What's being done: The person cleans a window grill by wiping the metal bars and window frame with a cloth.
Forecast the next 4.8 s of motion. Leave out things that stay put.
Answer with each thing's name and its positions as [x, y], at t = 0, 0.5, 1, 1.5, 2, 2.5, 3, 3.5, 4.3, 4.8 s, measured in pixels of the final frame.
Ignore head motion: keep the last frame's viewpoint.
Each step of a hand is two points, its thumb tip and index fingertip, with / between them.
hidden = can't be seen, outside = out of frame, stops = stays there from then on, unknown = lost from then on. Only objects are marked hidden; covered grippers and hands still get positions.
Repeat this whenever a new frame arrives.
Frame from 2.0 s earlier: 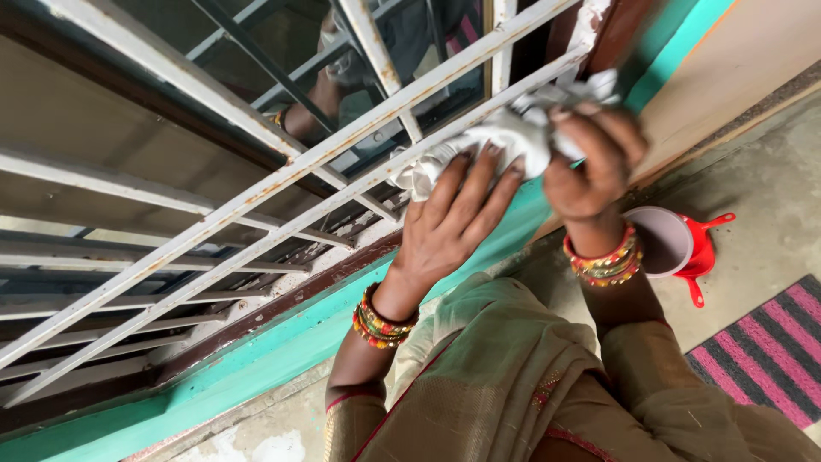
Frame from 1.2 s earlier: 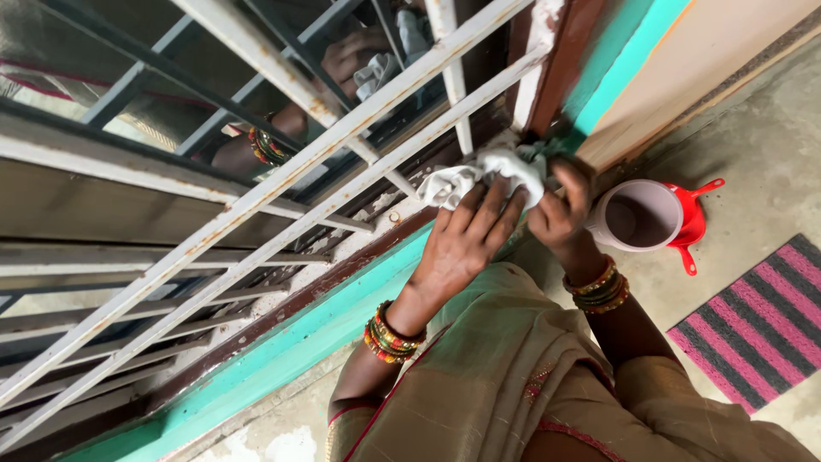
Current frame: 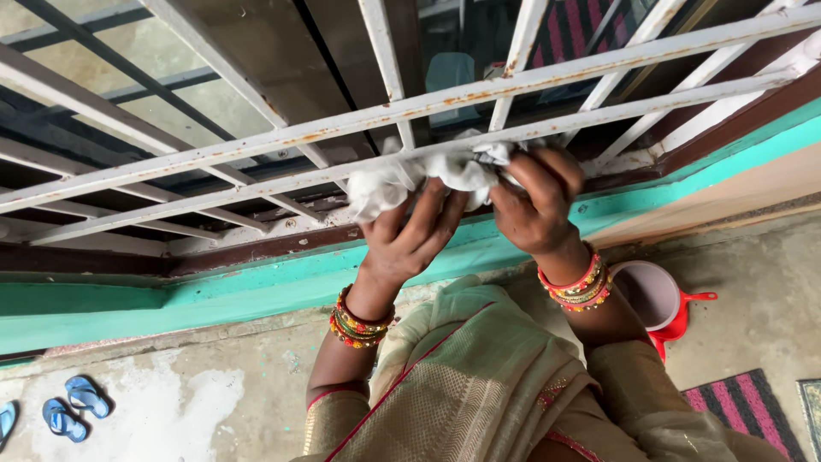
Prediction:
white cleaning cloth: [443, 171] [454, 188] [335, 165] [353, 168] [364, 199] [172, 135] [260, 196] [207, 213] [205, 228] [237, 258]
left hand: [454, 200]/[466, 185] [447, 231]/[464, 205] [355, 193]/[353, 202] [363, 213]/[362, 201] [369, 243]/[371, 218] [214, 174]/[188, 148] [281, 230]/[267, 205] [239, 248]/[218, 236] [234, 253]/[221, 234] [255, 290]/[237, 300]
right hand: [492, 178]/[488, 178] [498, 205]/[484, 200] [392, 168]/[378, 157] [397, 182]/[392, 188] [416, 216]/[393, 210] [248, 157]/[223, 148] [303, 221]/[280, 215] [275, 239]/[249, 239] [239, 250]/[214, 239] [274, 305]/[255, 307]

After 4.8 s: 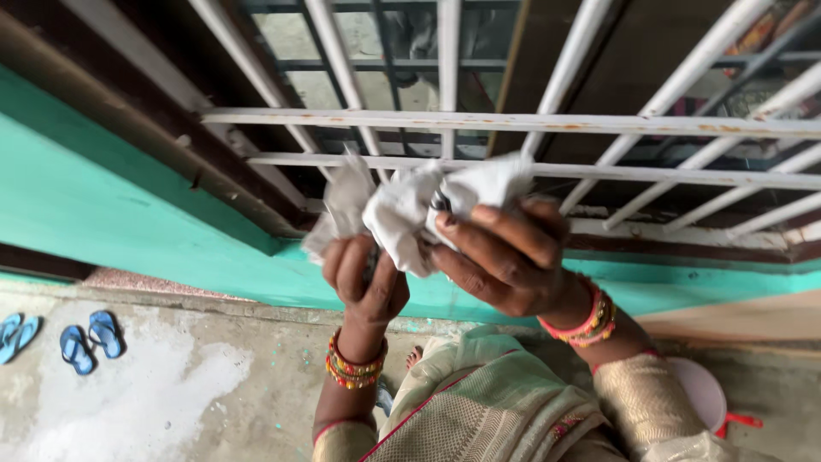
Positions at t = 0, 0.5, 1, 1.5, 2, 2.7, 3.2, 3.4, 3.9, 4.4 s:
white cleaning cloth: [410, 208] [578, 166] outside outside [731, 308] [768, 258] [708, 277] [694, 277] [804, 255] [695, 303]
left hand: [394, 245]/[393, 244] [538, 219]/[560, 206] [782, 268]/outside outside [708, 351]/[754, 341] [720, 279]/[761, 284] [669, 313]/[701, 307] [655, 318]/[684, 311] [739, 287]/[782, 284] [659, 347]/[685, 331]
right hand: [437, 253]/[431, 246] [595, 194]/[601, 177] outside outside [734, 350]/[752, 332] [804, 287]/[812, 270] [750, 312]/[757, 301] [746, 317]/[745, 301] outside [751, 336]/[742, 324]

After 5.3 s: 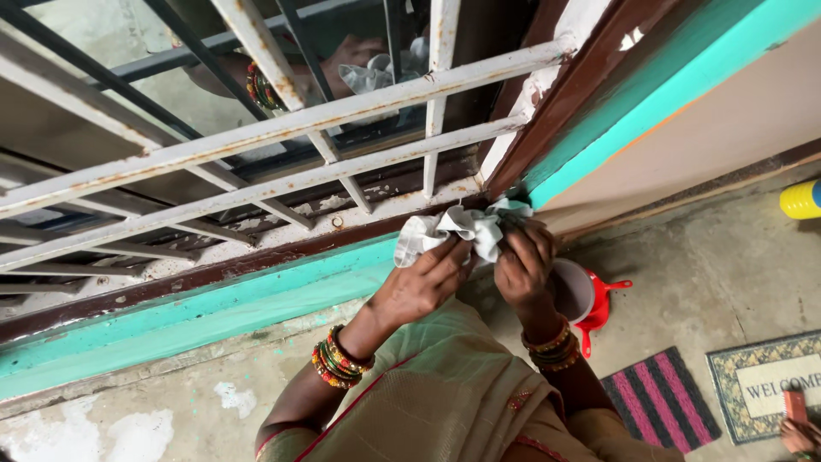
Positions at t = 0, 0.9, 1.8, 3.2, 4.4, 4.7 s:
white cleaning cloth: [464, 228] [423, 214] [339, 189] [310, 216] [268, 229] [140, 159]
left hand: [446, 273]/[473, 255] [406, 272]/[418, 244] [337, 238]/[334, 222] [324, 257]/[315, 240] [285, 286]/[274, 264] [195, 238]/[163, 206]
right hand: [505, 245]/[502, 243] [453, 233]/[448, 231] [387, 200]/[365, 200] [359, 242]/[342, 240] [318, 249]/[300, 255] [220, 184]/[189, 180]

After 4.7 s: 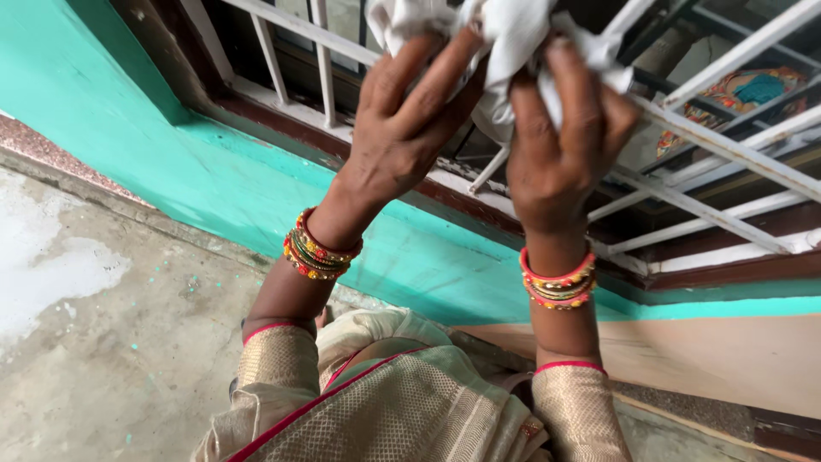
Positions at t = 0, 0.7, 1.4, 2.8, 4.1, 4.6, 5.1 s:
white cleaning cloth: [503, 45] [461, 177] [438, 141] [385, 141] [511, 111] [479, 179] [652, 178]
left hand: [449, 121]/[475, 83] [426, 222]/[440, 204] [418, 197]/[423, 183] [363, 188]/[375, 164] [445, 169]/[476, 150] [447, 209]/[468, 197] [556, 213]/[606, 218]
right hand: [524, 100]/[519, 82] [484, 223]/[475, 210] [467, 184]/[451, 166] [420, 189]/[398, 172] [519, 163]/[518, 161] [502, 212]/[499, 203] [651, 223]/[672, 225]

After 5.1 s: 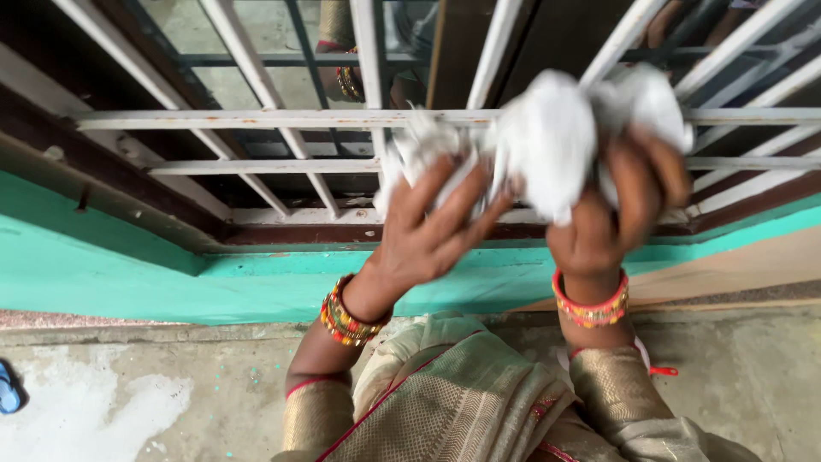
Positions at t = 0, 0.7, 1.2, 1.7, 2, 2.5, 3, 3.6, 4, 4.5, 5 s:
white cleaning cloth: [539, 144] [475, 228] [625, 140] [541, 217] [584, 234] [656, 183] [593, 237] [692, 224] [592, 263] [613, 296] [500, 295]
left hand: [476, 211]/[513, 202] [451, 262]/[468, 245] [551, 194]/[586, 174] [521, 256]/[535, 247] [546, 263]/[573, 256] [611, 208]/[644, 193] [550, 267]/[576, 257] [645, 245]/[681, 228] [573, 290]/[596, 277] [581, 313]/[605, 298] [485, 318]/[484, 299]
right hand: [563, 181]/[578, 177] [514, 252]/[498, 239] [659, 177]/[672, 160] [563, 243]/[562, 244] [602, 262]/[616, 260] [676, 197]/[690, 196] [618, 271]/[612, 255] [700, 251]/[710, 246] [606, 298]/[614, 290] [629, 314]/[637, 312] [512, 333]/[524, 312]

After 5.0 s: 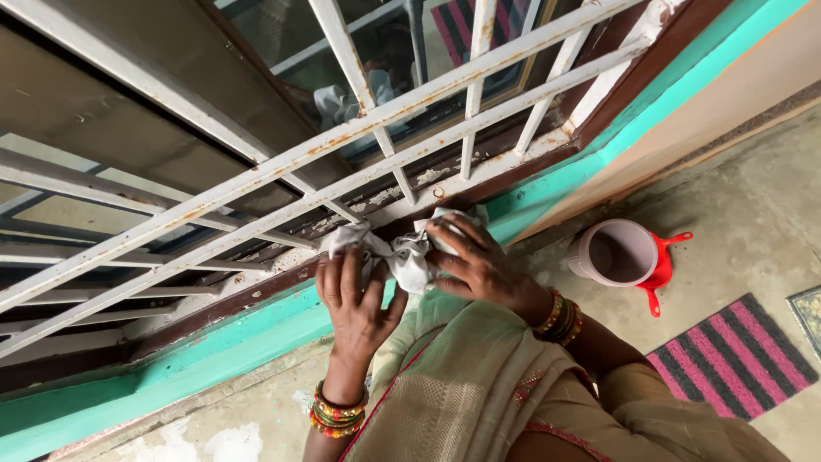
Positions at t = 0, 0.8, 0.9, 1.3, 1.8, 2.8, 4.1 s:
white cleaning cloth: [404, 253] [490, 151] [490, 159] [518, 220] [379, 284] [336, 303] [114, 326]
left hand: [399, 283]/[383, 268] [468, 200]/[477, 178] [466, 214]/[474, 192] [478, 270]/[496, 242] [360, 305]/[361, 308] [338, 349]/[333, 337] [137, 361]/[106, 351]
right hand: [436, 281]/[437, 257] [511, 168]/[511, 149] [514, 179]/[508, 164] [542, 234]/[549, 210] [388, 298]/[368, 291] [357, 313]/[342, 313] [171, 333]/[138, 340]

